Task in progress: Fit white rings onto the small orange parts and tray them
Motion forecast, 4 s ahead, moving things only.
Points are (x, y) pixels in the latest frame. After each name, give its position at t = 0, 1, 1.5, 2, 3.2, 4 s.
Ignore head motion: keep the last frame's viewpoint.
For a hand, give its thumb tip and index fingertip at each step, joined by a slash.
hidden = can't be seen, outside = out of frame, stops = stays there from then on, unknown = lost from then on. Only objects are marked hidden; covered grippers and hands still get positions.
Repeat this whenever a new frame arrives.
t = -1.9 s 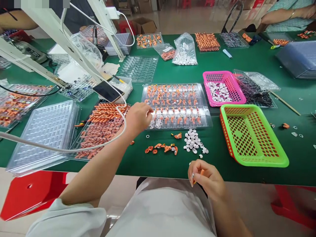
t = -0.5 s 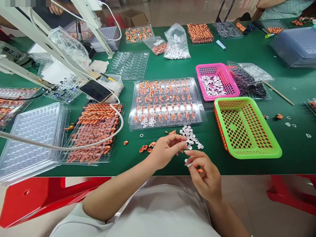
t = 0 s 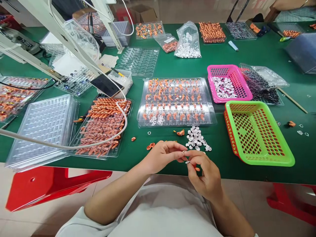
small orange earbud housing with wired component: (194, 167) (189, 159) (190, 159) (191, 161) (192, 161) (192, 157)
left hand: (185, 153)/(188, 151) (184, 161)/(186, 158) (182, 160)/(186, 158) (183, 161)/(188, 160) (184, 160)/(189, 159) (187, 161)/(188, 157)
right hand: (191, 166)/(190, 169) (187, 158)/(188, 163) (187, 159)/(188, 163) (189, 162)/(190, 165) (188, 160)/(191, 164) (190, 160)/(189, 159)

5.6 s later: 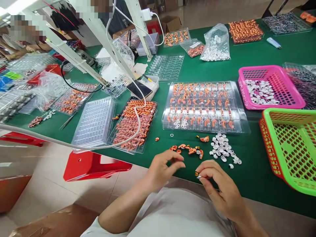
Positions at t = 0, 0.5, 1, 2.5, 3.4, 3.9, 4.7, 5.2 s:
small orange earbud housing with wired component: (197, 174) (204, 172) (205, 168) (215, 170) (221, 167) (219, 168) (224, 166) (222, 166)
small white ring: (199, 177) (206, 175) (204, 170) (212, 166) (213, 164) (212, 163) (218, 164) (214, 164)
small round orange cap: hidden (175, 147) (202, 154) (209, 165) (205, 158) (207, 158) (211, 161) (209, 163)
left hand: (184, 164)/(183, 162) (173, 146)/(175, 146) (200, 155)/(205, 154) (209, 167)/(217, 164) (207, 162)/(207, 156) (210, 163)/(208, 156) (214, 165)/(212, 159) (211, 167)/(213, 161)
right hand: (204, 180)/(201, 181) (210, 177)/(208, 178) (208, 174)/(205, 172) (216, 167)/(217, 173) (216, 164)/(215, 167) (214, 168)/(214, 164) (224, 164)/(224, 170) (219, 165)/(220, 169)

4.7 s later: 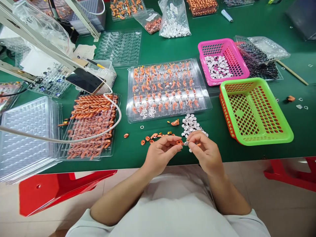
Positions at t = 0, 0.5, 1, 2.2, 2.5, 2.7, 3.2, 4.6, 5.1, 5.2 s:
small orange earbud housing with wired component: (191, 144) (189, 144) (190, 145) (185, 145) (183, 145) (182, 145) (177, 150) (184, 151) (183, 149) (183, 148)
small round orange cap: (180, 143) (179, 144) (179, 145) (176, 146) (175, 147) (174, 146) (175, 150) (182, 149) stops
left hand: (182, 146)/(181, 140) (181, 148)/(183, 142) (180, 148)/(184, 143) (178, 150)/(179, 143) (177, 151)/(179, 145) (175, 150)/(177, 144) (175, 151)/(176, 151) (178, 148)/(182, 148) (176, 146)/(180, 144) (175, 146)/(179, 140)
right hand: (191, 143)/(191, 147) (187, 144)/(187, 148) (186, 144)/(187, 148) (182, 146)/(182, 148) (180, 146)/(180, 148) (178, 146)/(179, 147) (178, 146)/(178, 143) (186, 149)/(183, 145) (187, 153)/(184, 151) (188, 152)/(184, 149)

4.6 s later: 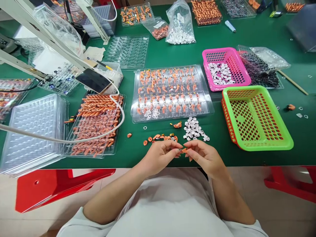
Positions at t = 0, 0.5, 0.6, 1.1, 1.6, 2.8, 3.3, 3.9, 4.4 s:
small orange earbud housing with wired component: (186, 153) (185, 151) (185, 150) (181, 159) (182, 160) (187, 154) (186, 147) stops
left hand: (180, 150)/(184, 150) (178, 148)/(182, 146) (177, 148)/(181, 142) (177, 152)/(180, 145) (181, 159)/(186, 152) (184, 157)/(187, 155) (184, 148)/(185, 144) (184, 150)/(184, 145) (182, 145)/(184, 143)
right hand: (188, 151)/(185, 147) (189, 155)/(185, 153) (189, 154)/(186, 151) (188, 157)/(186, 154) (188, 156)/(185, 155) (187, 156)/(182, 155) (190, 150)/(188, 148) (188, 149)/(186, 150) (187, 152)/(185, 150)

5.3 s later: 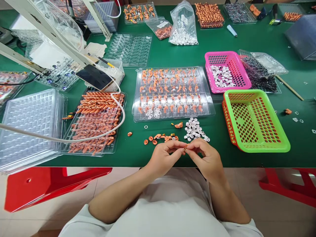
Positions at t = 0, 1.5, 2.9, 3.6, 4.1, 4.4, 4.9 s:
small orange earbud housing with wired component: (185, 151) (182, 152) (182, 149) (184, 144) stops
small round orange cap: (184, 149) (182, 149) hidden (184, 141) stops
left hand: (184, 149)/(188, 147) (181, 150)/(185, 147) (181, 150)/(185, 148) (182, 141)/(183, 140) (183, 143)/(185, 141) (181, 144)/(185, 141) (181, 146)/(187, 140)
right hand: (188, 150)/(188, 150) (185, 150)/(184, 152) (184, 148)/(186, 152) (185, 150)/(185, 147) (188, 151)/(187, 146) (187, 149)/(187, 145) (186, 148)/(186, 144)

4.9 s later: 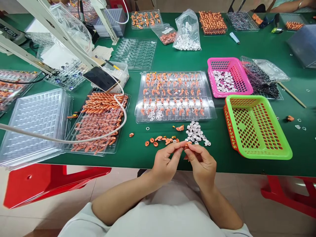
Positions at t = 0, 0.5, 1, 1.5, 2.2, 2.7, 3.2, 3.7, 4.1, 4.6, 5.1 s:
small orange earbud housing with wired component: (186, 147) (187, 153) (186, 157) (187, 157) (186, 156) (186, 157) (186, 155) (185, 155) (185, 155) (184, 155) (185, 152)
small round orange cap: (186, 145) (187, 152) (186, 156) (187, 156) (186, 156) (186, 156) (186, 154) (185, 155) (185, 154) (184, 154) (185, 151)
left hand: (182, 149)/(187, 144) (185, 154)/(187, 152) (186, 160)/(190, 159) (185, 160)/(188, 157) (185, 159)/(187, 158) (183, 159)/(187, 158) (181, 157)/(187, 156) (181, 159)/(187, 157) (180, 159)/(187, 157) (180, 159)/(186, 159) (180, 154)/(187, 153)
right hand: (187, 151)/(187, 147) (189, 155)/(187, 151) (190, 158)/(187, 153) (189, 159)/(187, 153) (189, 159)/(188, 154) (189, 159)/(187, 155) (187, 160)/(185, 153) (188, 160)/(186, 155) (187, 159)/(185, 155) (186, 160)/(183, 156) (187, 157)/(185, 154)

